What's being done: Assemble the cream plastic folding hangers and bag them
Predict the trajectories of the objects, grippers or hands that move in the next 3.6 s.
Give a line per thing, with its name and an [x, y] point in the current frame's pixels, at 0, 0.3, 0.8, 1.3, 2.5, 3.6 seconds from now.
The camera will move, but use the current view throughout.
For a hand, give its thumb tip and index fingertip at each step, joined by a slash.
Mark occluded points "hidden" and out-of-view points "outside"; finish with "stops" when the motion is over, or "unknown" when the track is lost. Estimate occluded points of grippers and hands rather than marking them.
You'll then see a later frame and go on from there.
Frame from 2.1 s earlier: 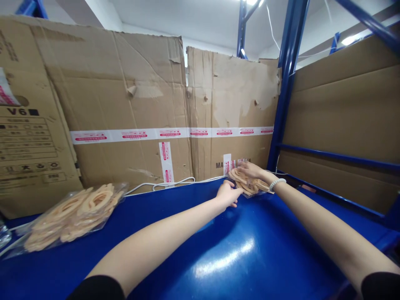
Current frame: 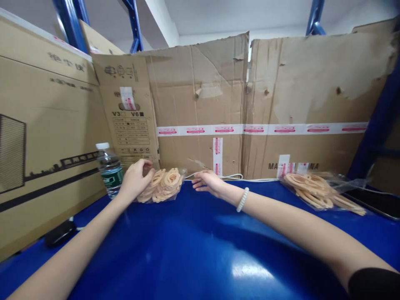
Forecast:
clear plastic hanger bag: [160, 183] [160, 184] [159, 182] [207, 188] [222, 227] [210, 157]
left hand: [154, 170]/[153, 167] [152, 175]/[150, 177] [153, 174]/[149, 175] [198, 196]/[194, 184] [204, 209]/[197, 220] [205, 128]/[202, 134]
right hand: [192, 173]/[191, 176] [178, 170]/[179, 173] [171, 173]/[172, 176] [219, 195]/[219, 190] [261, 226]/[251, 228] [255, 208]/[248, 197]

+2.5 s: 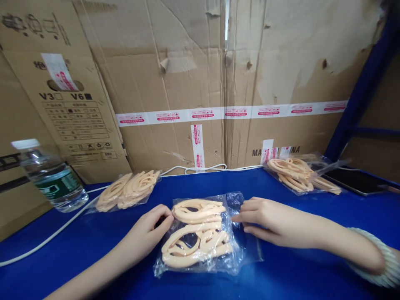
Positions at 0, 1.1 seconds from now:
clear plastic hanger bag: [200, 234] [173, 151]
left hand: [178, 216]/[170, 229] [163, 109]/[162, 120]
right hand: [244, 228]/[233, 231] [238, 205]/[231, 191]

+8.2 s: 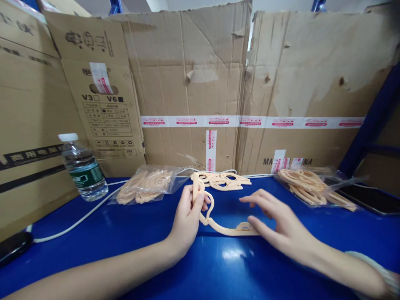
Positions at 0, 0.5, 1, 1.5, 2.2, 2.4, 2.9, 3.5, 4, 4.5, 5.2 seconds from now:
cream folding hanger: [206, 217] [234, 225] [231, 254] [227, 271] [214, 229] [216, 229] [221, 231] [228, 232] [224, 232] [223, 233] [221, 232]
cream hanger end piece: hidden [272, 201] [279, 233] [301, 284] [253, 211] [254, 213] [253, 209] stops
cream hanger arm: hidden hidden hidden hidden hidden hidden [230, 227] [240, 221] [267, 225] [267, 225] [271, 226]
cream hanger hook: [211, 204] hidden hidden hidden hidden hidden hidden hidden [236, 219] stops
left hand: [204, 192]/[204, 196] [231, 235]/[230, 234] [239, 236]/[239, 247] [240, 240]/[236, 259] [220, 204]/[225, 199] [220, 207]/[223, 199] [216, 198]/[226, 200] [234, 218]/[229, 212] [226, 213]/[227, 222] [225, 210]/[224, 219] [223, 208]/[220, 218]
right hand: [250, 217]/[244, 204] [253, 212]/[259, 214] [249, 233]/[245, 236] [259, 261]/[243, 257] [258, 210]/[249, 196] [260, 213]/[252, 201] [249, 257]/[230, 247] [247, 248]/[238, 250] [259, 237]/[253, 248] [258, 240]/[252, 251] [256, 241]/[251, 248]

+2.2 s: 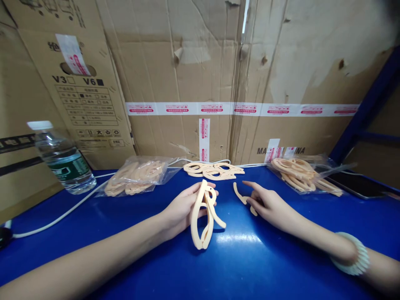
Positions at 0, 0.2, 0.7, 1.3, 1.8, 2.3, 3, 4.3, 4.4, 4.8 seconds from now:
cream folding hanger: [204, 217] [205, 216] [210, 218] [217, 219] [213, 219] [212, 220] [210, 220] [208, 212] [210, 213] [214, 209]
cream hanger arm: hidden hidden [218, 215] [228, 210] [256, 212] [256, 212] [260, 214] [234, 192] stops
cream hanger hook: hidden hidden hidden hidden [225, 206] [223, 206] [223, 206] [220, 202] [220, 205] [237, 240]
left hand: [210, 192]/[215, 188] [210, 196]/[213, 187] [206, 186]/[216, 188] [223, 205]/[219, 200] [215, 201]/[216, 210] [215, 198]/[213, 207] [212, 196]/[210, 205] [213, 212]/[212, 202] [216, 216]/[216, 204] [218, 206]/[224, 198]
right hand: [248, 197]/[241, 184] [250, 199]/[243, 188] [236, 241]/[218, 233] [235, 234]/[226, 235] [248, 222]/[241, 232] [246, 225]/[240, 235] [244, 226]/[239, 233] [248, 216]/[226, 203] [247, 225]/[220, 214] [246, 226]/[229, 205]

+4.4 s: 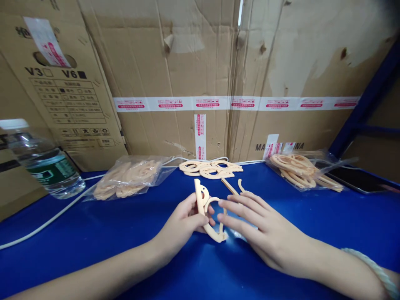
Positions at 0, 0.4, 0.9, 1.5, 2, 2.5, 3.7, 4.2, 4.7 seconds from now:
cream folding hanger: [206, 217] [211, 213] [216, 203] [220, 232] [206, 244] [186, 227] [220, 230] [210, 236] [197, 211]
cream hanger end piece: hidden hidden [256, 225] [268, 274] [250, 252] [247, 187] [246, 191] stops
cream hanger hook: [217, 208] [236, 246] [214, 231] [209, 253] [204, 275] [197, 231] [249, 216] [248, 228] [241, 206]
left hand: [213, 220]/[214, 205] [215, 208]/[222, 200] [208, 207]/[215, 199] [215, 237]/[213, 240] [221, 228]/[213, 240] [203, 192]/[205, 199] [226, 237]/[232, 220] [227, 252]/[222, 261] [220, 230]/[222, 235]
right hand: [247, 228]/[218, 217] [246, 230]/[227, 208] [244, 204]/[246, 210] [230, 240]/[236, 256] [245, 251]/[250, 271] [254, 192]/[241, 193] [239, 252]/[242, 249] [236, 264]/[241, 258] [237, 229]/[239, 227]

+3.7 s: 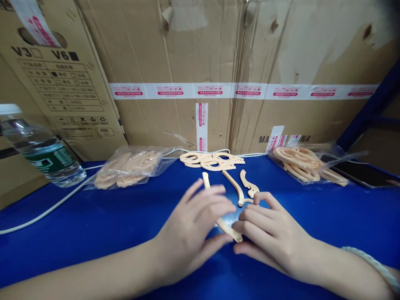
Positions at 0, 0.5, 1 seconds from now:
cream folding hanger: [220, 221] [209, 227] [197, 202]
cream hanger hook: [250, 208] [249, 220] [242, 198]
left hand: [226, 228]/[233, 212] [227, 243]/[221, 250] [220, 221]/[222, 226]
right hand: [239, 243]/[242, 239] [235, 254]/[240, 249] [238, 221]/[239, 218]

